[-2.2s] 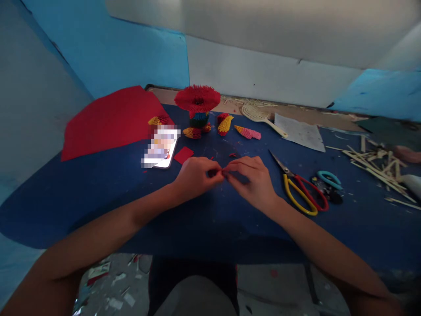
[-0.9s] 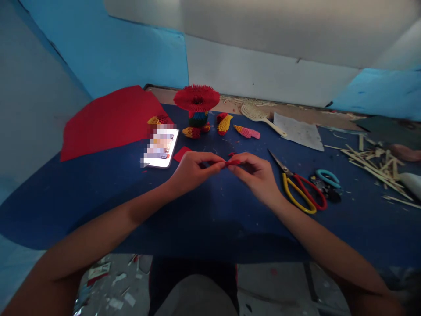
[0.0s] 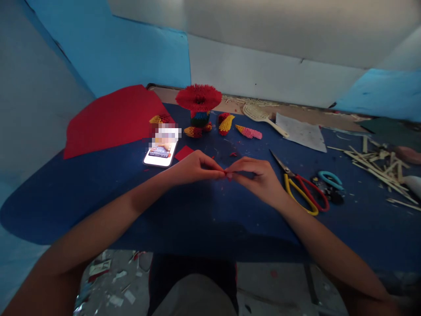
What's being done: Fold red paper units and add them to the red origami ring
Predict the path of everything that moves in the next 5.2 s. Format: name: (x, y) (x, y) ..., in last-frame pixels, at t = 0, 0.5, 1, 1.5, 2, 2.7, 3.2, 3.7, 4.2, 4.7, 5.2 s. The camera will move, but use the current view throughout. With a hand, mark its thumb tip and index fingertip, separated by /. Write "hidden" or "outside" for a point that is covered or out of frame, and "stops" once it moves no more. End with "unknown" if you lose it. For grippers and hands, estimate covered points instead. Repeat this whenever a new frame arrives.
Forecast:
red origami ring: (199, 97) (199, 97) (199, 97) (199, 97) (199, 97) (199, 97) (199, 97) (199, 97) (199, 97) (199, 97) (201, 81)
small folded red paper unit: (226, 174) (224, 168) (224, 169) (222, 169) (222, 168) (225, 170) (230, 168) (231, 171) (225, 195) (227, 171) (233, 159)
left hand: (224, 176)/(225, 179) (222, 173)/(224, 175) (221, 172)/(224, 176) (217, 171)/(219, 175) (219, 171)/(220, 177) (222, 165)/(218, 176) (230, 171)/(226, 174) (227, 174)/(230, 175) (224, 198)/(217, 199) (223, 169)/(221, 170) (198, 76)/(195, 79)
right hand: (228, 174)/(225, 177) (225, 174)/(223, 171) (227, 170)/(222, 171) (225, 171)/(222, 173) (227, 169)/(223, 170) (227, 172)/(227, 171) (230, 169)/(229, 169) (230, 176)/(231, 174) (226, 198)/(225, 197) (228, 175)/(227, 173) (234, 164)/(230, 165)

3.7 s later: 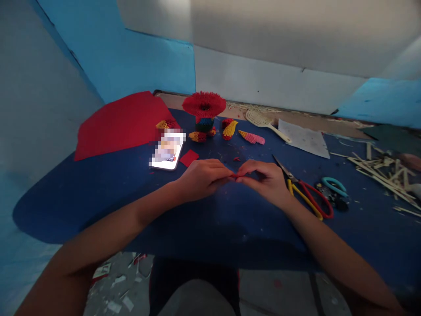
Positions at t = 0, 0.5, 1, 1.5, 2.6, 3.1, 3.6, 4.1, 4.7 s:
red origami ring: (204, 105) (204, 105) (204, 105) (207, 89) (238, 150) (224, 154) (216, 170) (219, 174) (219, 176)
small folded red paper unit: (236, 176) (229, 199) (231, 176) (237, 164) (260, 154) (236, 176) (254, 151) (239, 155) (242, 160)
left hand: (232, 178)/(235, 179) (228, 202)/(221, 203) (228, 173)/(225, 174) (205, 85)/(201, 87) (185, 110)/(221, 131) (221, 153)/(225, 136) (221, 170)/(225, 156) (233, 176)/(232, 164) (231, 176)/(228, 168)
right hand: (234, 180)/(236, 178) (230, 201)/(229, 200) (233, 179)/(231, 177) (238, 169)/(234, 169) (262, 157)/(260, 153) (238, 180)/(239, 175) (254, 152)/(253, 147) (240, 155)/(238, 150) (240, 160)/(239, 156)

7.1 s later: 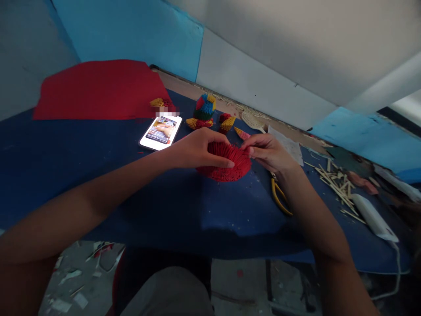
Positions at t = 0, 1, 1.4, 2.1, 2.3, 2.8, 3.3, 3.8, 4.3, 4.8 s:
red origami ring: (224, 162) (224, 162) (224, 164) (222, 164) (222, 163) (222, 163) (220, 161) (221, 161) (213, 158) (212, 155)
left hand: (236, 166)/(230, 158) (235, 165)/(227, 161) (235, 166)/(229, 163) (232, 165)/(226, 163) (232, 165)/(228, 163) (232, 164)/(228, 161) (233, 162)/(225, 158) (229, 164)/(235, 149) (218, 159)/(222, 148) (216, 154)/(216, 147)
right hand: (246, 150)/(242, 149) (242, 152)/(241, 151) (241, 154)/(243, 153) (240, 154)/(241, 152) (241, 154)/(241, 153) (240, 151)/(240, 150) (236, 154)/(238, 142) (234, 153)/(237, 143) (252, 138)/(252, 133) (229, 157)/(228, 156)

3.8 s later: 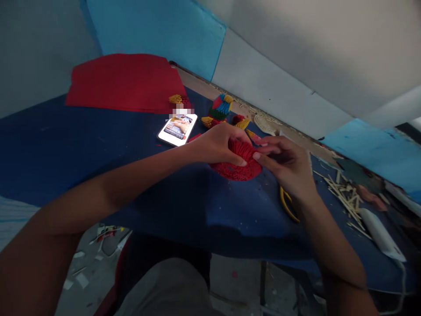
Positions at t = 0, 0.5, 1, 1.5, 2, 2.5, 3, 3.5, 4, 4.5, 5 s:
red origami ring: (236, 161) (229, 157) (229, 154) (233, 158) (237, 159) (236, 158) (237, 159) (237, 162) (237, 162) (236, 160) (246, 145)
small folded red paper unit: hidden hidden hidden (259, 141) (259, 146) (256, 147) (256, 147) (256, 152) (256, 154) hidden hidden
left hand: (245, 164)/(251, 151) (235, 159)/(238, 148) (234, 154)/(232, 146) (245, 162)/(244, 153) (248, 164)/(246, 156) (248, 162)/(247, 154) (247, 164)/(246, 157) (246, 167)/(246, 162) (247, 167)/(246, 162) (246, 163)/(246, 152) (254, 150)/(251, 131)
right hand: (251, 154)/(254, 145) (269, 141)/(268, 137) (240, 158)/(239, 157) (263, 140)/(259, 143) (261, 147)/(254, 143) (258, 146)/(254, 146) (257, 147)/(252, 147) (256, 153)/(256, 151) (255, 157)/(255, 154) (252, 158)/(254, 154) (263, 152)/(261, 133)

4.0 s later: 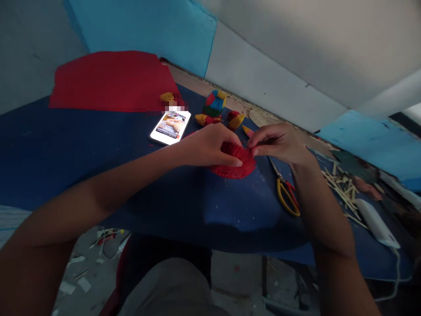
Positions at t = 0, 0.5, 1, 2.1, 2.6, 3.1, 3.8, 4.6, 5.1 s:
red origami ring: (232, 160) (231, 157) (240, 141) (236, 135) (229, 156) (225, 155) (225, 151) (222, 154) (218, 152)
left hand: (242, 164)/(242, 159) (241, 160)/(241, 149) (247, 146)/(245, 127) (238, 137)/(237, 111) (220, 165)/(224, 160) (220, 169)/(219, 166) (223, 145)/(218, 139) (222, 150)/(221, 142) (223, 143)/(225, 135)
right hand: (249, 154)/(250, 150) (246, 154)/(248, 150) (257, 148)/(255, 129) (249, 150)/(250, 136) (232, 174)/(232, 160) (226, 173)/(223, 169) (232, 152)/(238, 148) (226, 151)/(229, 146) (227, 149)/(228, 148)

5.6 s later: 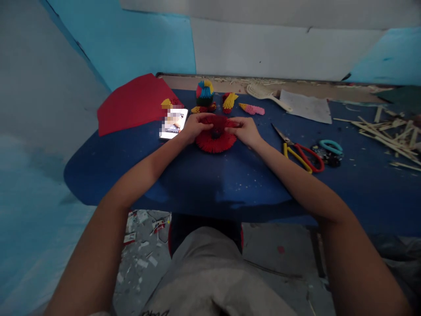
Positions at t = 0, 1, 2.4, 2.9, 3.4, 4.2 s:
left hand: (214, 126)/(216, 116) (216, 130)/(220, 122) (211, 131)/(211, 125) (217, 129)/(219, 123) (213, 128)/(212, 122) (209, 128)/(211, 123)

